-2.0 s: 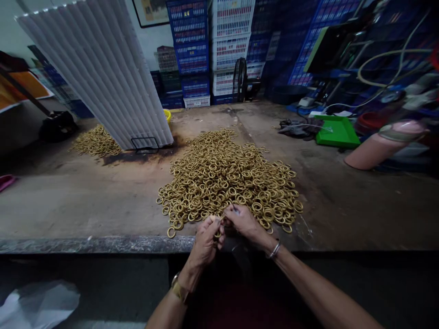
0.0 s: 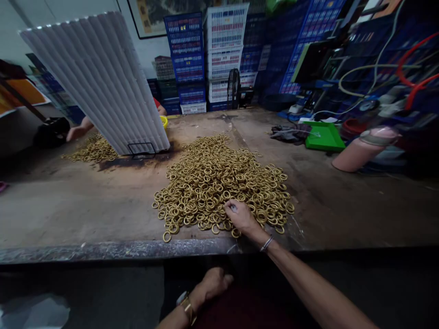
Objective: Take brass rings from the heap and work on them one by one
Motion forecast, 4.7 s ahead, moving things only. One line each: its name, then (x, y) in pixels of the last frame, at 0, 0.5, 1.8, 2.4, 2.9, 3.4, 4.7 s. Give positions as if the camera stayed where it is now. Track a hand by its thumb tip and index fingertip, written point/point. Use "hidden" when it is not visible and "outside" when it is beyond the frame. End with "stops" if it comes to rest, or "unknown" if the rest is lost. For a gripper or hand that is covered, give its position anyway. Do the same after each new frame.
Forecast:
small black trimming tool: (233, 207) (241, 210) (239, 234) (239, 229) (246, 222) (245, 222) (233, 232)
brass ring: hidden (226, 223) (239, 254) (221, 263) hidden hidden hidden
right hand: (226, 207)/(224, 211) (232, 218)/(230, 217) (243, 240)/(238, 237) (237, 231)/(239, 227) (238, 223)/(241, 225) (236, 219)/(237, 222) (239, 235)/(232, 233)

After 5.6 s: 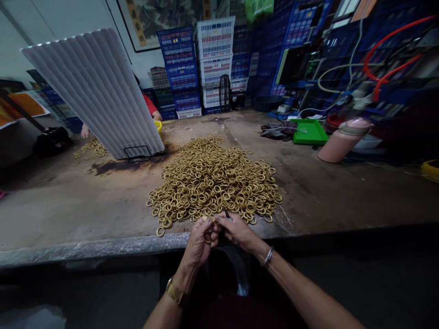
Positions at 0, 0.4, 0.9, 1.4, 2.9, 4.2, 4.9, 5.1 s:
small black trimming tool: (228, 216) (226, 216) (229, 221) (229, 216) (230, 221) (213, 207) (225, 217) (227, 227)
brass ring: (215, 222) (214, 224) (217, 226) (216, 229) (217, 225) (210, 269) hidden hidden
brass ring: hidden hidden hidden hidden hidden hidden (216, 220) (215, 231)
left hand: (211, 219)/(212, 225) (213, 224)/(211, 229) (214, 224)/(214, 226) (214, 224)/(216, 227) (217, 225)/(217, 232) (213, 241)/(219, 250) (208, 227)/(210, 230) (212, 229)/(214, 236)
right hand: (217, 218)/(217, 225) (216, 222)/(217, 224) (218, 219)/(218, 220) (218, 217)/(220, 225) (216, 221)/(217, 225) (217, 210)/(216, 208) (219, 218)/(216, 219) (218, 228)/(216, 229)

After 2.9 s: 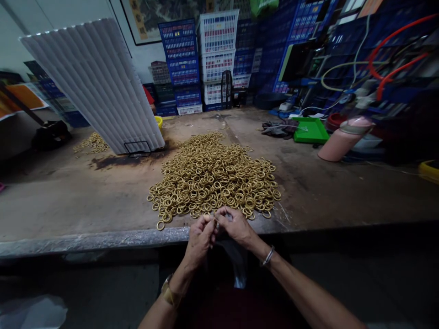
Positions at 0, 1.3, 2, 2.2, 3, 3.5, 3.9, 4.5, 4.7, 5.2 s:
small black trimming tool: (229, 217) (212, 203) (225, 213) (226, 222) (228, 220) (221, 232) (222, 228) (219, 211) (223, 213) (229, 222)
brass ring: (216, 219) (209, 262) hidden hidden hidden hidden hidden hidden hidden hidden
brass ring: hidden hidden (216, 215) (215, 225) (215, 227) (215, 230) (215, 233) (203, 244) (207, 240) hidden
left hand: (216, 220)/(216, 227) (212, 235)/(217, 244) (207, 221)/(210, 225) (212, 223)/(213, 230) (213, 228)/(215, 235) (213, 227)/(213, 235) (213, 233)/(212, 240) (204, 228)/(208, 229) (209, 223)/(209, 228) (217, 224)/(217, 231)
right hand: (216, 216)/(217, 220) (217, 206)/(216, 204) (218, 213)/(215, 214) (218, 222)/(215, 224) (218, 221)/(219, 228) (222, 235)/(218, 238) (223, 233)/(219, 235) (221, 215)/(221, 212) (221, 216)/(221, 213) (219, 218)/(218, 223)

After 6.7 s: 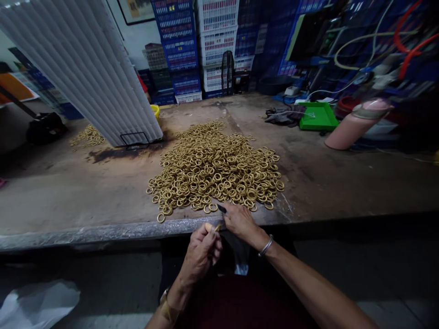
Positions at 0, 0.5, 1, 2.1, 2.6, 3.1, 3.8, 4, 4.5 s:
small black trimming tool: (222, 209) (216, 204) (229, 207) (220, 226) (219, 208) (209, 201) (227, 208) (226, 209) (225, 212)
brass ring: (217, 228) (205, 237) hidden hidden hidden hidden hidden hidden hidden
brass ring: hidden hidden (216, 219) (214, 224) (223, 243) hidden hidden hidden hidden
left hand: (214, 228)/(214, 237) (205, 223)/(208, 223) (216, 220)/(216, 214) (214, 221)/(215, 228) (224, 241)/(223, 249) (236, 261)/(239, 254) (218, 213)/(218, 212) (215, 213)/(217, 214) (214, 216)/(216, 223)
right hand: (225, 215)/(219, 209) (217, 207)/(215, 203) (218, 215)/(220, 214) (223, 229)/(219, 230) (219, 211)/(216, 207) (212, 205)/(213, 201) (219, 208)/(219, 212) (219, 209)/(218, 213) (215, 211)/(215, 217)

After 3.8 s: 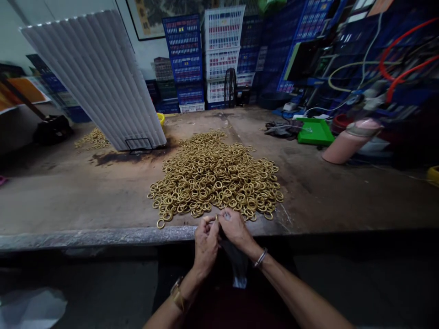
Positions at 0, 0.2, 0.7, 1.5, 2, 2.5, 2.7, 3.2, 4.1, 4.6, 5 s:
small black trimming tool: (227, 216) (226, 218) (225, 220) (220, 229) (210, 210) (221, 211) (226, 213) (224, 217) (215, 228) (213, 208) (206, 207)
brass ring: (217, 219) (215, 219) (214, 224) (214, 226) (204, 230) (199, 236) hidden hidden hidden hidden hidden
brass ring: hidden hidden hidden hidden hidden (211, 210) (211, 220) (213, 224) (209, 224) (203, 233) (195, 245)
left hand: (219, 221)/(218, 220) (215, 221)/(217, 222) (214, 223)/(216, 230) (214, 224)/(215, 231) (203, 229)/(205, 233) (197, 219)/(199, 226) (205, 219)/(206, 217) (210, 222)/(212, 232) (207, 221)/(209, 230) (202, 224)/(207, 233) (197, 224)/(200, 229)
right hand: (220, 216)/(219, 220) (219, 217)/(218, 221) (215, 219)/(216, 224) (222, 232)/(218, 233) (210, 213)/(211, 208) (214, 209)/(213, 214) (215, 217)/(216, 222) (213, 218)/(216, 224) (214, 230)/(211, 233) (212, 210)/(211, 209) (208, 210)/(207, 210)

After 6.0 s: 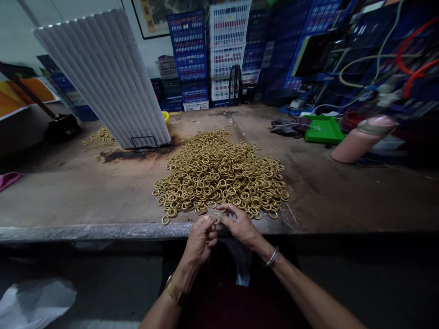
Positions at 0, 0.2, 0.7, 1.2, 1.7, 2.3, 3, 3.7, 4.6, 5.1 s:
small black trimming tool: (232, 215) (230, 219) (232, 213) (231, 213) (222, 226) (211, 208) (221, 202) (236, 200) (231, 210) (232, 210)
brass ring: (216, 218) (217, 222) (217, 222) (217, 223) (216, 225) (206, 233) (199, 234) hidden hidden hidden
brass ring: hidden hidden hidden hidden hidden hidden (212, 207) (224, 213) (221, 213) (220, 215)
left hand: (215, 217)/(213, 223) (216, 221)/(214, 224) (215, 220)/(213, 223) (215, 222)/(217, 228) (216, 221)/(216, 229) (207, 227)/(211, 234) (201, 218)/(203, 219) (221, 214)/(223, 209) (220, 213)/(222, 217) (222, 214)/(223, 219)
right hand: (221, 216)/(217, 210) (218, 218)/(214, 215) (220, 215)/(220, 220) (220, 215)/(220, 221) (225, 230)/(220, 232) (210, 211)/(209, 209) (214, 203)/(214, 208) (225, 207)/(226, 208) (226, 209)/(224, 212) (221, 208)/(223, 214)

